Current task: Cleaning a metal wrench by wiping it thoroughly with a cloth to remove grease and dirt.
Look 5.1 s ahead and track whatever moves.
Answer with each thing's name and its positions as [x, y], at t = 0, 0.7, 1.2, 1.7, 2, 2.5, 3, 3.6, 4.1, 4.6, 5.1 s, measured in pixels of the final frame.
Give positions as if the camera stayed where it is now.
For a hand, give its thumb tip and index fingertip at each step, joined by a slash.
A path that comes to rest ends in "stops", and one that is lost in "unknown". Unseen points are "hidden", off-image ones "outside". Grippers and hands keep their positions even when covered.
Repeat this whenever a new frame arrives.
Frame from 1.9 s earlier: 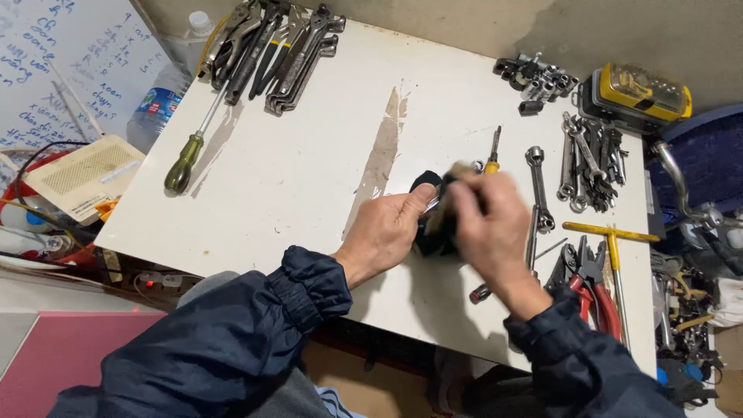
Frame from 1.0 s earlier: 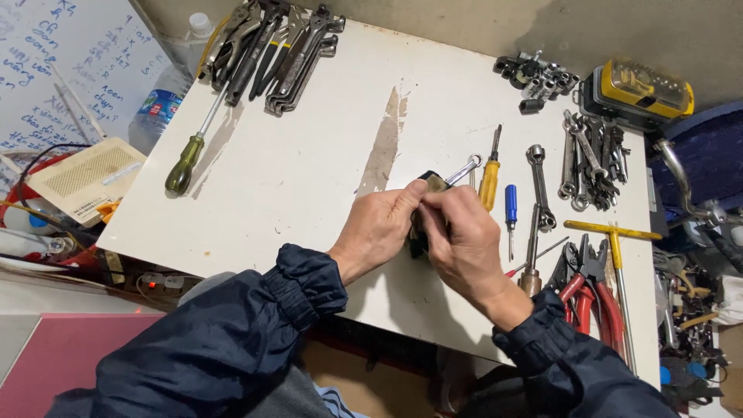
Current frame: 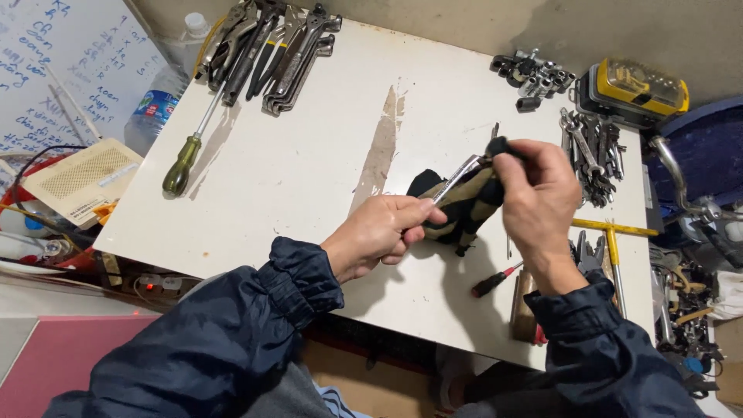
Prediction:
silver offset ring wrench: [443, 194] [452, 203] [444, 207] [443, 209] [444, 214] [438, 214] [437, 203] [444, 204] [430, 187] [432, 192] [438, 207]
black and tan cloth: [462, 201] [471, 200] [461, 208] [461, 209] [465, 215] [458, 216] [459, 209] [462, 211] [430, 236] [500, 169] [467, 179]
left hand: [429, 201]/[441, 220] [440, 210]/[456, 220] [434, 209]/[448, 224] [437, 213]/[449, 228] [438, 217]/[447, 231] [434, 217]/[441, 237] [425, 203]/[444, 219] [430, 203]/[446, 219] [419, 188]/[434, 203] [418, 193]/[433, 208] [431, 215]/[439, 224]
right hand: [503, 155]/[512, 143] [508, 152]/[499, 147] [479, 177]/[471, 158] [487, 174]/[486, 159] [488, 178]/[485, 163] [477, 185]/[473, 168] [492, 170]/[492, 162] [509, 162]/[493, 165] [430, 254]/[429, 220] [513, 182]/[521, 169] [456, 186]/[480, 144]

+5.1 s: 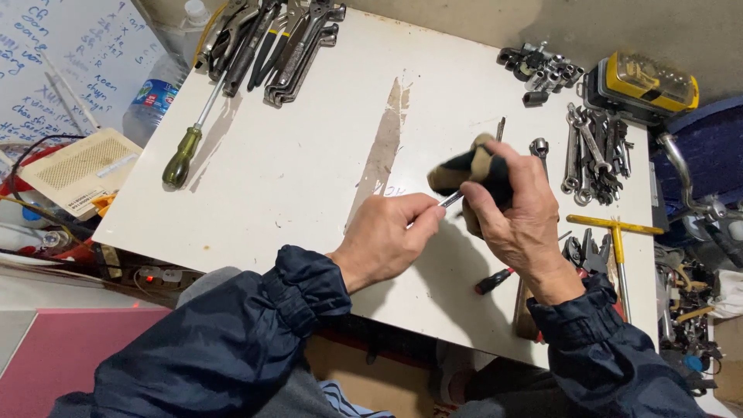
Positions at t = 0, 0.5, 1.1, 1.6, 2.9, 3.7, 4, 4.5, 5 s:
silver offset ring wrench: [445, 204] [444, 212] [431, 206] [434, 209] [450, 214] [454, 211] [455, 216] [457, 213] [461, 201]
black and tan cloth: [476, 176] [482, 203] [471, 216] [472, 224] [497, 180] [510, 188] [491, 198] [500, 195] [522, 173]
left hand: [438, 213]/[445, 222] [442, 212]/[441, 228] [422, 198]/[416, 207] [429, 196]/[420, 200] [442, 207]/[461, 224] [445, 205]/[465, 224] [446, 215]/[456, 230] [446, 212]/[460, 229] [440, 204]/[452, 223]
right hand: [464, 184]/[489, 141] [485, 162]/[481, 181] [470, 180]/[472, 196] [468, 189]/[467, 205] [507, 159]/[514, 149] [515, 157]/[514, 150] [488, 175]/[498, 166] [486, 177]/[495, 165] [516, 144]/[528, 141]

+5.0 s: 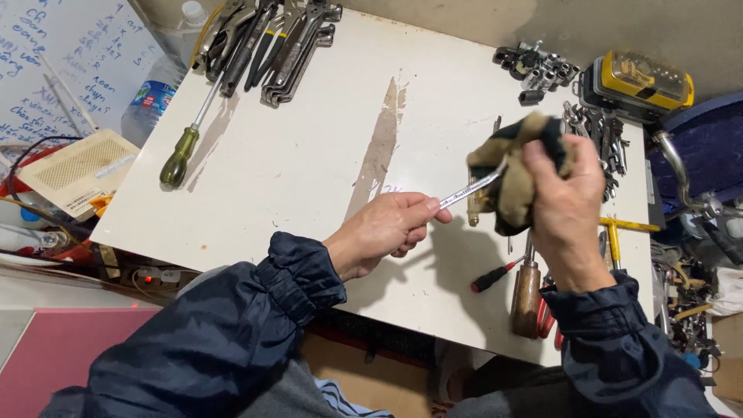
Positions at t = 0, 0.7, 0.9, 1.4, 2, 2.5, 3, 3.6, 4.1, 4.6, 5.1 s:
silver offset ring wrench: [455, 197] [473, 181] [483, 181] [484, 157] [484, 171] [487, 176] [479, 161] [484, 164] [482, 176] [480, 176] [475, 170]
black and tan cloth: [514, 168] [479, 184] [497, 176] [453, 200] [470, 191] [506, 175] [459, 198] [456, 198] [504, 174] [490, 183] [451, 204]
left hand: [434, 200]/[447, 219] [442, 200]/[452, 217] [443, 209]/[450, 228] [434, 192]/[442, 209] [437, 202]/[442, 225] [439, 203]/[443, 224] [435, 193]/[439, 221] [428, 182]/[437, 210] [438, 189]/[440, 220] [441, 192]/[440, 223] [436, 186]/[438, 217]
right hand: [508, 139]/[520, 136] [494, 151]/[491, 160] [512, 135]/[508, 148] [449, 178]/[451, 187] [476, 164]/[473, 173] [513, 124]/[506, 143] [448, 162]/[449, 168] [452, 177]/[452, 181] [529, 131]/[515, 143] [507, 142]/[498, 150] [446, 180]/[444, 190]

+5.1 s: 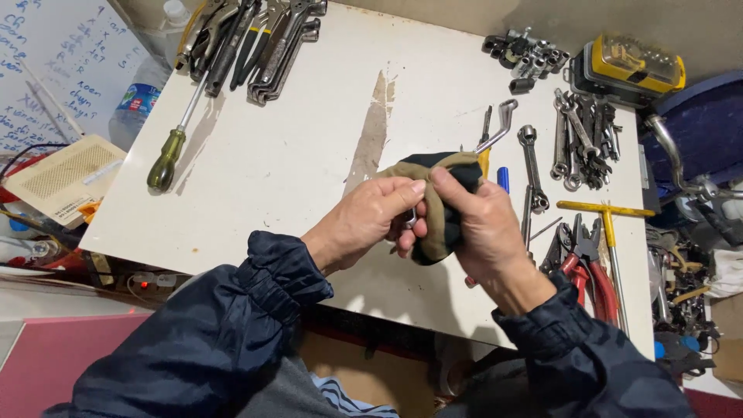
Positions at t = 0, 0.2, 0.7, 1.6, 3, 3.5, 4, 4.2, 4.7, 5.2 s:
silver offset ring wrench: [462, 161] [461, 172] [445, 177] [443, 204] [445, 217] [428, 211] [430, 211] [412, 203] [434, 212] [433, 197]
black and tan cloth: [439, 197] [468, 177] [478, 171] [480, 170] [478, 197] [475, 218] [471, 203] [454, 217] [481, 192] [485, 187]
left hand: [424, 179]/[427, 211] [432, 191]/[433, 222] [427, 186]/[444, 196] [432, 202]/[447, 219] [440, 220]/[446, 237] [416, 209]/[417, 222] [423, 217]/[420, 226] [404, 195]/[399, 207] [436, 222]/[440, 220] [428, 191]/[431, 202]
right hand: [433, 174]/[431, 183] [474, 144]/[469, 157] [492, 136]/[490, 151] [482, 135]/[486, 131] [456, 194]/[464, 171] [471, 216]/[450, 196] [454, 190]/[454, 179] [449, 218]/[445, 199] [484, 170]/[487, 160] [482, 178]/[493, 147]

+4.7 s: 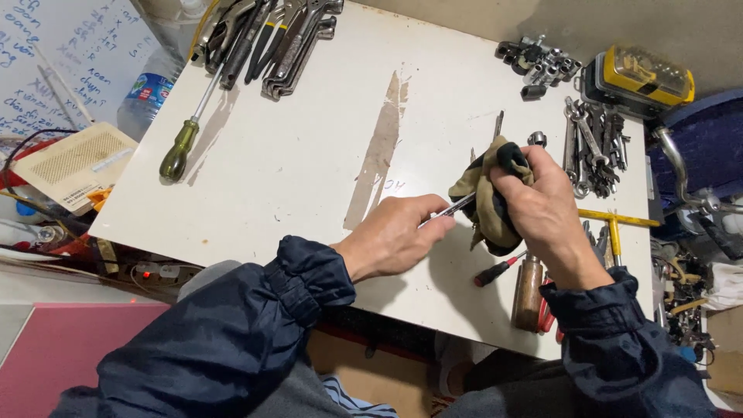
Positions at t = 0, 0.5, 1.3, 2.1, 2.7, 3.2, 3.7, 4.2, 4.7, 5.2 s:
silver offset ring wrench: [447, 211] [447, 195] [456, 199] [467, 194] [448, 183] [459, 191] [471, 189] [473, 162] [463, 157] [471, 171]
black and tan cloth: [492, 194] [499, 188] [508, 172] [510, 182] [481, 196] [490, 193] [502, 186] [460, 187] [475, 169] [503, 177]
left hand: [449, 220]/[452, 219] [443, 190]/[445, 201] [450, 196]/[457, 212] [458, 195]/[464, 210] [436, 180]/[440, 199] [450, 190]/[458, 206] [452, 192]/[455, 219] [439, 167]/[442, 198] [425, 153]/[437, 187] [431, 169]/[428, 202]
right hand: [497, 172]/[500, 163] [497, 179]/[509, 149] [535, 138]/[529, 141] [547, 144]/[530, 151] [500, 154]/[483, 163] [498, 167]/[487, 163] [522, 150]/[510, 146] [466, 158]/[462, 162] [487, 129]/[483, 133] [515, 128]/[508, 135]

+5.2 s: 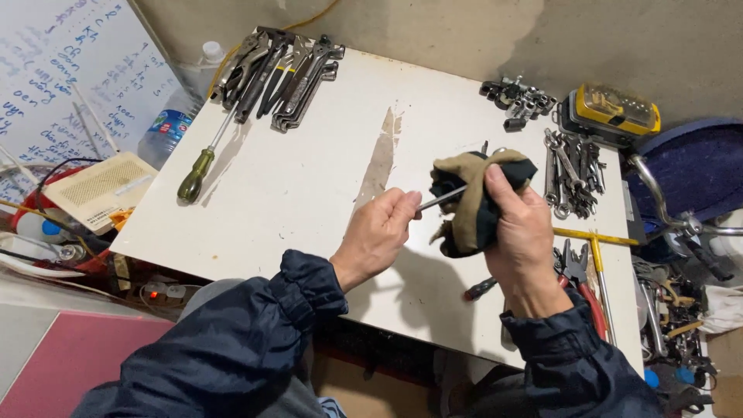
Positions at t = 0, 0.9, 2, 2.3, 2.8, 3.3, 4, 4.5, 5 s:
silver offset ring wrench: [450, 195] [462, 198] [476, 196] [479, 190] [479, 194] [472, 202] [477, 202] [474, 200] [479, 189]
black and tan cloth: [476, 200] [475, 203] [459, 213] [464, 214] [447, 227] [484, 208] [476, 212] [485, 204] [449, 224]
left hand: [414, 192]/[413, 222] [435, 215]/[435, 231] [439, 215]/[439, 228] [440, 216]/[444, 230] [439, 219]/[441, 235] [431, 204]/[436, 238] [441, 219]/[442, 234] stops
right hand: [484, 157]/[479, 163] [492, 173]/[486, 184] [460, 179]/[459, 182] [465, 183]/[464, 186] [446, 204]/[449, 205] [494, 183]/[488, 190] [481, 178]/[477, 188] [492, 167]/[489, 169] [447, 204]/[448, 207]

